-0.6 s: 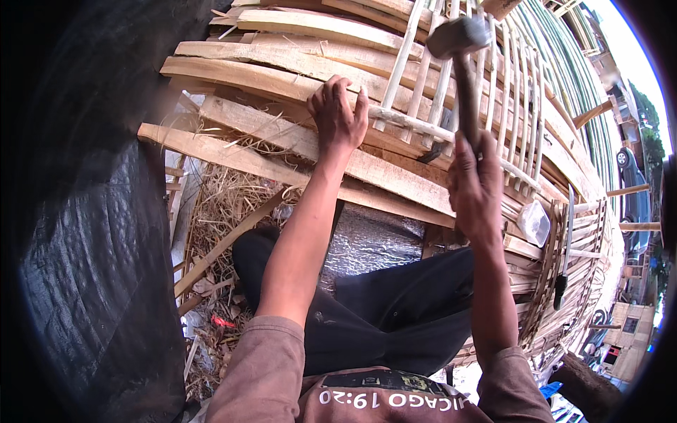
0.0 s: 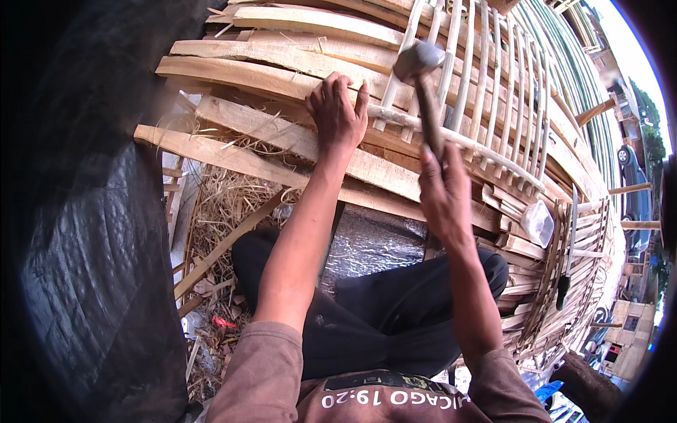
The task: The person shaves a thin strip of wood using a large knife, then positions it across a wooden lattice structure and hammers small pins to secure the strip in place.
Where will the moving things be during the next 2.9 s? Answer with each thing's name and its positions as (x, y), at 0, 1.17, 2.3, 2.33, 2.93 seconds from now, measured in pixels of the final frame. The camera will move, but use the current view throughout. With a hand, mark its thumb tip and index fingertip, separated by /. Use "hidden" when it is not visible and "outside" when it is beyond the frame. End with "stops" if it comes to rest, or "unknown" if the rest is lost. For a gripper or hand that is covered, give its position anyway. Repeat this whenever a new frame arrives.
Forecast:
metal hammer with wooden handle: (426, 104) (437, 119) (404, 135) (404, 132) (449, 143)
left hand: (368, 89)/(350, 81) (375, 90)/(352, 93) (359, 86)/(345, 84) (357, 86)/(344, 84) (367, 90)/(350, 95)
right hand: (425, 152)/(427, 156) (430, 171)/(431, 175) (410, 169)/(418, 172) (405, 170)/(414, 174) (440, 194)/(441, 193)

